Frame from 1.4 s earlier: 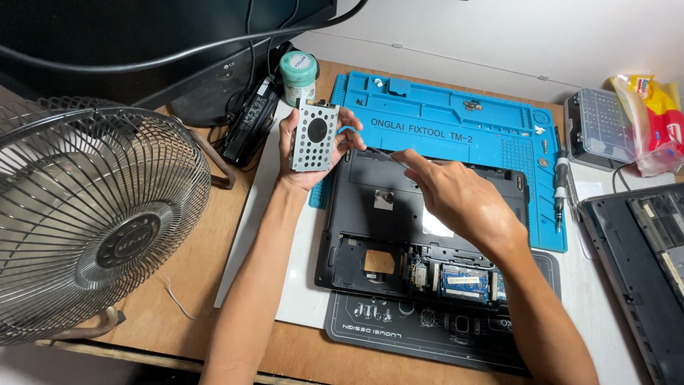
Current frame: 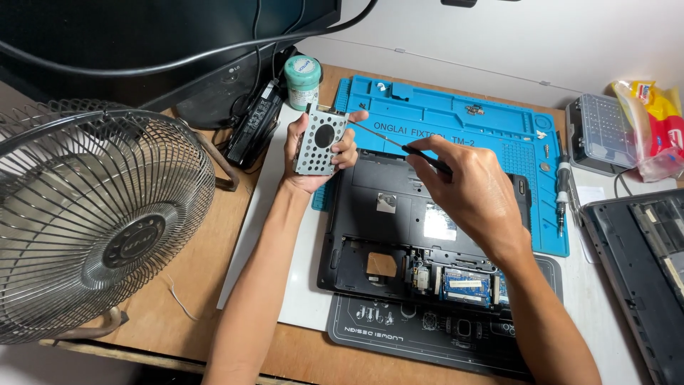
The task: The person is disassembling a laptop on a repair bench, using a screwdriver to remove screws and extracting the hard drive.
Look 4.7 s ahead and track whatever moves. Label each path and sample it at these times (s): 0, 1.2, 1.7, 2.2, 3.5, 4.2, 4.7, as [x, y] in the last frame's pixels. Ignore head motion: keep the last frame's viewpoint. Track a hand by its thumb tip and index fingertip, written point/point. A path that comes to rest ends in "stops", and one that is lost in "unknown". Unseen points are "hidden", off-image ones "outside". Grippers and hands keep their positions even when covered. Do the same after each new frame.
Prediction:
black-handled screwdriver: [419, 154] [421, 160] [417, 160] [419, 163] [407, 159] [409, 167] [412, 205]
left hand: [304, 112]/[367, 110] [321, 122]/[373, 119] [322, 122]/[372, 118] [323, 124]/[374, 120] stops
right hand: [418, 167]/[409, 152] [419, 171]/[430, 164] [424, 170]/[435, 173] [419, 172]/[430, 169] [415, 164]/[418, 168] [428, 176]/[414, 168] [444, 207]/[411, 181]

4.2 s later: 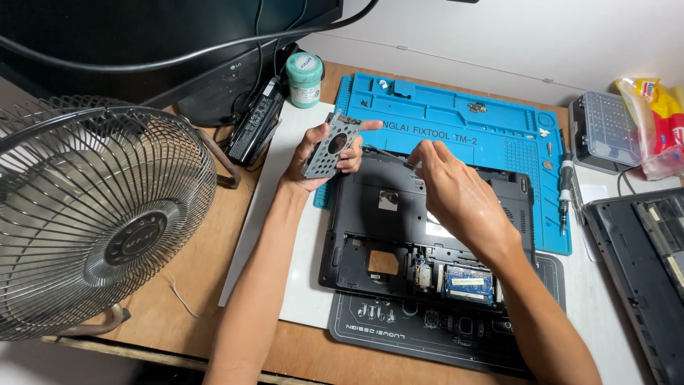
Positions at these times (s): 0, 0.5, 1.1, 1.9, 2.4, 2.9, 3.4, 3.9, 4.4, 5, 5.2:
black-handled screwdriver: [410, 165] [414, 202] [426, 216] [423, 203] [420, 199] [388, 191] [387, 196] [397, 180] [393, 180] [389, 185] [386, 180]
left hand: [325, 125]/[378, 121] [324, 122]/[378, 120] [324, 123]/[377, 122] [323, 123]/[378, 122] [322, 123]/[378, 122] [321, 122]/[378, 122] [321, 121]/[376, 126] [319, 121]/[376, 120] [316, 119]/[374, 118] [311, 112]/[370, 111] [310, 109]/[367, 107]
right hand: [430, 174]/[416, 165] [446, 205]/[413, 179] [434, 225]/[404, 194] [448, 216]/[427, 187] [446, 208]/[430, 187] [406, 199]/[397, 185] [402, 201]/[393, 187] [402, 199]/[399, 173] [385, 203]/[395, 195] [388, 197]/[394, 198] [389, 192]/[391, 197]

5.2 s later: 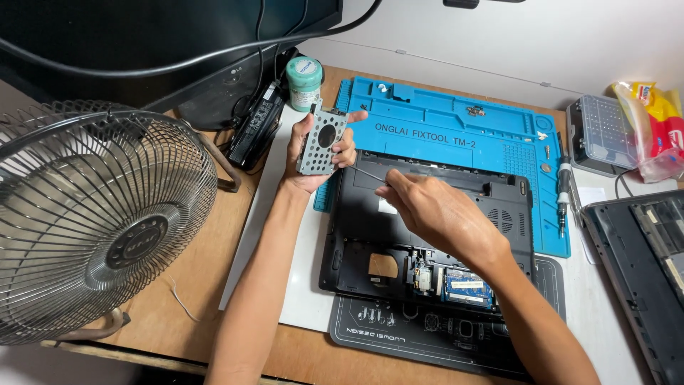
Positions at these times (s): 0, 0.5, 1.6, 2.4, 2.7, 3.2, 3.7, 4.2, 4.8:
black-handled screwdriver: [386, 183] [381, 186] [386, 183] [389, 185] [389, 188] [387, 183] [400, 182] [392, 184] [389, 183]
left hand: [310, 114]/[367, 111] [306, 112]/[363, 109] [307, 113]/[363, 108] [307, 112]/[363, 109] [307, 113]/[363, 108] [305, 111]/[361, 106] [301, 107]/[353, 101] [303, 106]/[353, 101] [313, 108]/[357, 105]
right hand: [389, 195]/[391, 200] [382, 192]/[394, 208] [391, 193]/[393, 196] [395, 196]/[391, 189] [394, 200]/[390, 193] [402, 193]/[390, 182] [410, 196]/[397, 175] [390, 194]/[377, 179] [386, 188]/[373, 179]

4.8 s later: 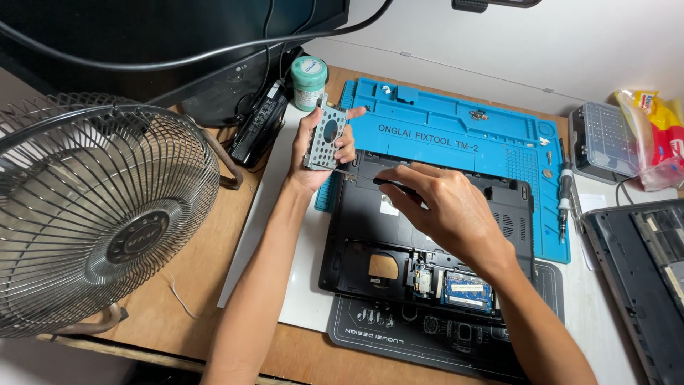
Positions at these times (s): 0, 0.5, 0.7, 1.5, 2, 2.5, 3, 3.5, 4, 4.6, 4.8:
black-handled screwdriver: [393, 185] [390, 183] [398, 182] [390, 184] [391, 185] [390, 185] [388, 185] [384, 185] [399, 198] [405, 220] [405, 222]
right hand: [390, 189]/[377, 180] [393, 187]/[396, 196] [396, 191]/[397, 178] [403, 190]/[401, 191] [401, 196]/[402, 190] [398, 191]/[402, 191] [396, 194]/[399, 191] [394, 193]/[392, 194] [422, 209]/[398, 193] [425, 228]/[396, 206] [426, 233]/[391, 204]

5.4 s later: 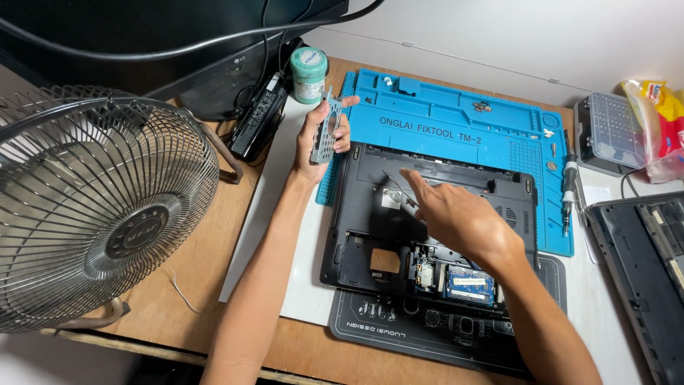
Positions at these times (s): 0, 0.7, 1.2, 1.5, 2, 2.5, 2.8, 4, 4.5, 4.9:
perforated metal drive caddy: [326, 129] [323, 129] [322, 128] [321, 127] [314, 124] [315, 122] [310, 125] [303, 165] stops
black-handled screwdriver: [411, 200] [382, 190] [387, 184] [379, 172] [385, 171] [383, 172] [395, 174] [336, 179] [398, 222] [395, 224]
left hand: [323, 101]/[357, 95] [321, 100]/[355, 95] [317, 99]/[353, 95] [315, 99]/[352, 93] [298, 95]/[347, 91] [296, 94]/[344, 89] [289, 96]/[333, 98] [253, 147]/[313, 126] [254, 138]/[303, 121] [249, 145]/[307, 125]
right hand: [431, 212]/[412, 189] [389, 197]/[387, 181] [400, 187]/[389, 171] [385, 180]/[385, 176] [390, 181]/[389, 175] [392, 177]/[388, 179] [389, 190]/[388, 174] [303, 197]/[333, 157] [294, 204]/[333, 157] [296, 199]/[331, 156]

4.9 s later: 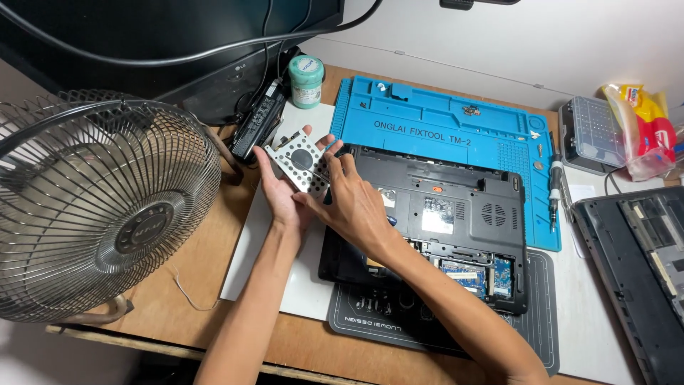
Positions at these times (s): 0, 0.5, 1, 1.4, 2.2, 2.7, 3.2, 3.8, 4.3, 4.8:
perforated metal drive caddy: [301, 164] [301, 163] [310, 162] [319, 153] [360, 120] [344, 134] [349, 135] [372, 124] [375, 120] [392, 108]
hard drive with green circuit board: hidden hidden hidden hidden [295, 156] [302, 169] [301, 167] [281, 149] [278, 135] [292, 122]
black-handled screwdriver: [391, 220] [388, 221] [337, 171] [343, 156] [386, 130] [372, 147] [371, 149] [387, 141] [392, 139] [408, 132]
black plastic insulating sheet: hidden hidden hidden hidden [319, 157] [330, 180] [324, 156] stops
left hand: [251, 147]/[306, 128] [255, 148]/[306, 126] [267, 145]/[316, 124] [282, 146]/[313, 134] [298, 157]/[304, 134] [307, 154]/[317, 144] [307, 160]/[320, 140] [292, 142]/[297, 137] [303, 137]/[293, 135] [308, 114]/[298, 131]
right hand: [297, 197]/[329, 157] [300, 193]/[328, 158] [305, 196]/[334, 156] [323, 190]/[339, 140] [356, 153]/[376, 110] [348, 159]/[354, 138] [348, 157]/[351, 142] [370, 144]/[372, 129] [375, 141]/[376, 123] [388, 129]/[392, 113]

